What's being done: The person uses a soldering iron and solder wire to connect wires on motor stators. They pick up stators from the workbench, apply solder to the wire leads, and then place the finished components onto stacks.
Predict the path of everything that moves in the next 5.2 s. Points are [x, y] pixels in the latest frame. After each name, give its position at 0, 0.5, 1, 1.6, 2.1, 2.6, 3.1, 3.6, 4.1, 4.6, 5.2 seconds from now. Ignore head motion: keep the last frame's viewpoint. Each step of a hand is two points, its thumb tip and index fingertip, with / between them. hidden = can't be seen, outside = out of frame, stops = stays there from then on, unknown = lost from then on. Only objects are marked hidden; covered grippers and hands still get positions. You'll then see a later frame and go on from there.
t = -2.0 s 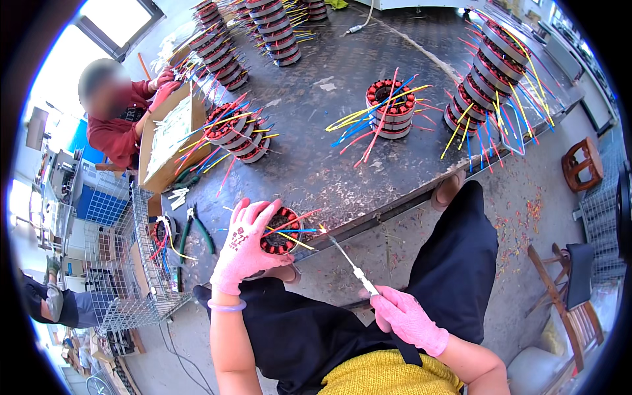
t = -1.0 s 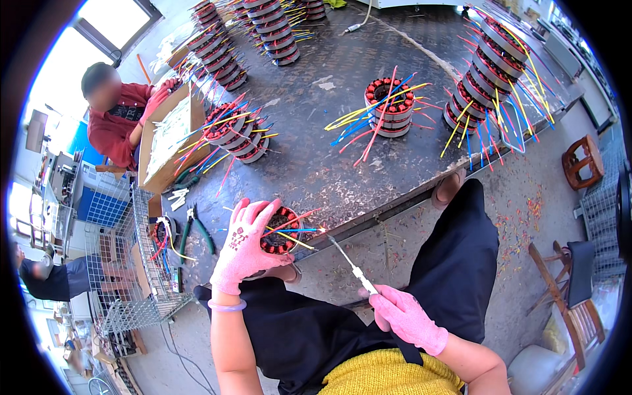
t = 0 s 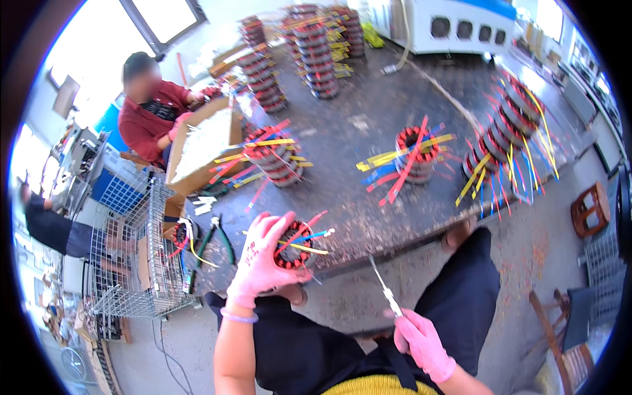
small gas torch with white handle: [394, 305] [390, 315] [371, 322] [376, 320] [370, 325] [381, 317] [383, 310] [376, 311] stops
red-wound stator with coloured leads: [291, 246] [280, 240] [283, 238] [286, 238] [273, 234] [284, 240] [299, 255] stops
left hand: [306, 277]/[291, 216] [303, 268]/[269, 210] [307, 260]/[273, 211] [311, 260]/[276, 211] [302, 246]/[250, 207] [302, 263]/[278, 209] [299, 284]/[306, 231] stops
right hand: [399, 321]/[386, 314] [393, 332]/[379, 324] [379, 339]/[365, 333] [383, 339]/[367, 330] [378, 341]/[359, 335] [387, 331]/[370, 327] [388, 324]/[376, 319] [381, 325]/[370, 320] [381, 327]/[369, 323] stops

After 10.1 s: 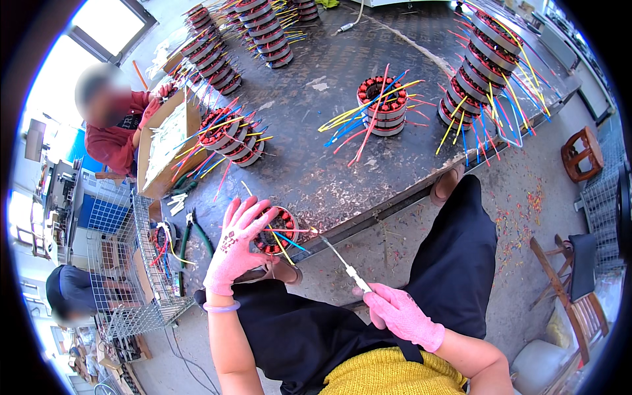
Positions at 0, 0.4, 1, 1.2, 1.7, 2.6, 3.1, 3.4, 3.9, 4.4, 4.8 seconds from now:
small gas torch with white handle: [360, 281] [360, 281] [360, 281] [359, 281] [360, 281] [396, 272] [428, 258] [420, 252] [422, 247] [417, 247] [411, 248]
red-wound stator with coloured leads: [274, 230] hidden hidden hidden hidden [267, 239] [261, 293] [181, 155] [216, 124] [217, 125] [227, 122]
right hand: [366, 297]/[353, 293] [368, 296]/[355, 295] [368, 296]/[355, 296] [367, 297]/[354, 294] [367, 296]/[354, 294] [404, 288]/[386, 283] [435, 269]/[431, 288] [428, 266]/[409, 266] [430, 262]/[410, 261] [427, 260]/[408, 259] [433, 260]/[438, 272]

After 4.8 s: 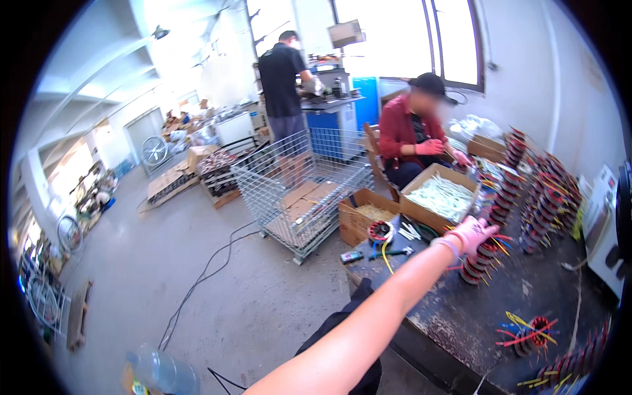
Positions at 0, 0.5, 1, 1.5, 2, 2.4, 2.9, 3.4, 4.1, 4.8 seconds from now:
small gas torch with white handle: outside outside outside outside outside outside outside outside [416, 394] [415, 394]
red-wound stator with coloured leads: [538, 331] [538, 331] [538, 331] [538, 331] [522, 318] [439, 314] stops
left hand: [470, 263]/[495, 226] [460, 258]/[485, 223] [467, 259]/[494, 219] [525, 350]/[541, 307] [508, 341]/[533, 298] [426, 333]/[454, 303] [427, 334]/[454, 301] [438, 338]/[455, 299] [424, 331]/[454, 299] [422, 330]/[451, 296]

